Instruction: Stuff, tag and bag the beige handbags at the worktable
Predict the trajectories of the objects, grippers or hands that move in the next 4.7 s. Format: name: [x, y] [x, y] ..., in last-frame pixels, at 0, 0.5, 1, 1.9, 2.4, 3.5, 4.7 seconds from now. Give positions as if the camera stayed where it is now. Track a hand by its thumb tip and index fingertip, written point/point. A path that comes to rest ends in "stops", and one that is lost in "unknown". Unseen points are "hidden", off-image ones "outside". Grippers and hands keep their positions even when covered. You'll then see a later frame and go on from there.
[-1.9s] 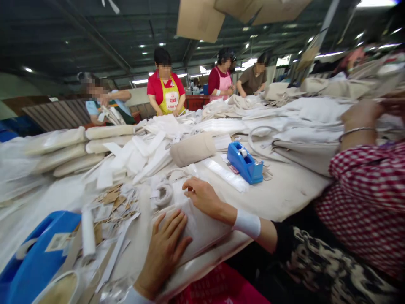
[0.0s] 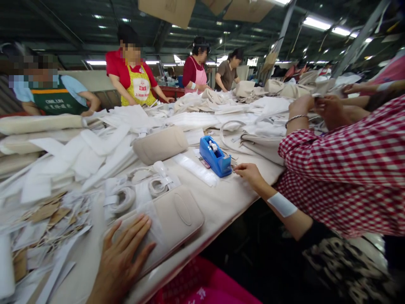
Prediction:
beige handbag: [159, 230] [159, 230] [159, 230] [159, 230] [159, 230] [158, 232] [167, 234]
translucent white paper band: [155, 230] [150, 237] [147, 238] [149, 233] [154, 241] [151, 234] [159, 242]
piece of clear tape: [232, 169] [148, 222] hidden hidden hidden hidden hidden
left hand: [149, 245]/[152, 224] [152, 248]/[149, 227] [153, 248]/[142, 223] [151, 250]/[149, 226] [149, 249]/[149, 225] [117, 233]/[97, 226] [183, 180]/[189, 175]
right hand: [234, 172]/[234, 173] [172, 212]/[167, 225] unknown

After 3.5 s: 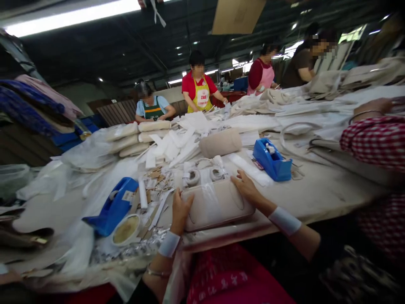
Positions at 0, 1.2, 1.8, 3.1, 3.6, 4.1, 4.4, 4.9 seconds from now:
beige handbag: [215, 204] [226, 203] [234, 190] hidden hidden hidden [228, 204] [238, 190]
translucent white paper band: [211, 203] [221, 205] hidden hidden hidden hidden hidden hidden
white foam strip: hidden hidden hidden hidden [177, 157] [184, 145] [258, 168] [270, 199]
left hand: [192, 193]/[181, 186] [240, 169]/[246, 167] [238, 171]/[240, 176] [243, 191]/[236, 191] unknown
right hand: [233, 177]/[237, 170] [253, 204]/[247, 196] [250, 193]/[243, 187] [191, 151]/[187, 153] [183, 155]/[184, 154] [196, 135]/[193, 132] [260, 151]/[251, 147] [257, 184]/[246, 168]

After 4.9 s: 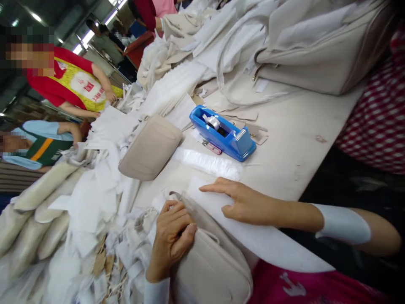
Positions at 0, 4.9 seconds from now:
left hand: [192, 221]/[194, 236] [161, 207]/[176, 192]
right hand: [227, 210]/[199, 189] outside

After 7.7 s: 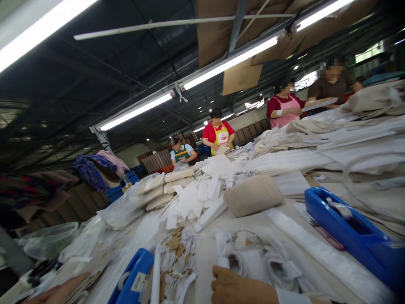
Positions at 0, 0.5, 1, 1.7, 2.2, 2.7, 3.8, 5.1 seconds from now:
white foam strip: hidden hidden hidden hidden hidden hidden [181, 211] outside
right hand: outside outside outside/[224, 303] outside [212, 300]/outside outside outside outside

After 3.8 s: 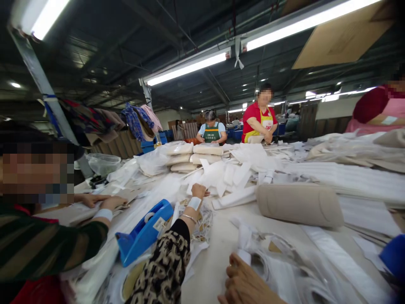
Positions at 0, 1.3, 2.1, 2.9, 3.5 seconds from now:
white foam strip: [206, 182] [204, 275] outside outside outside
left hand: [209, 179]/[206, 179] [206, 276]/[201, 237] outside/[233, 295] outside outside
right hand: [222, 298]/[235, 300] [224, 290]/outside [229, 291]/outside [221, 303]/outside [219, 296]/outside

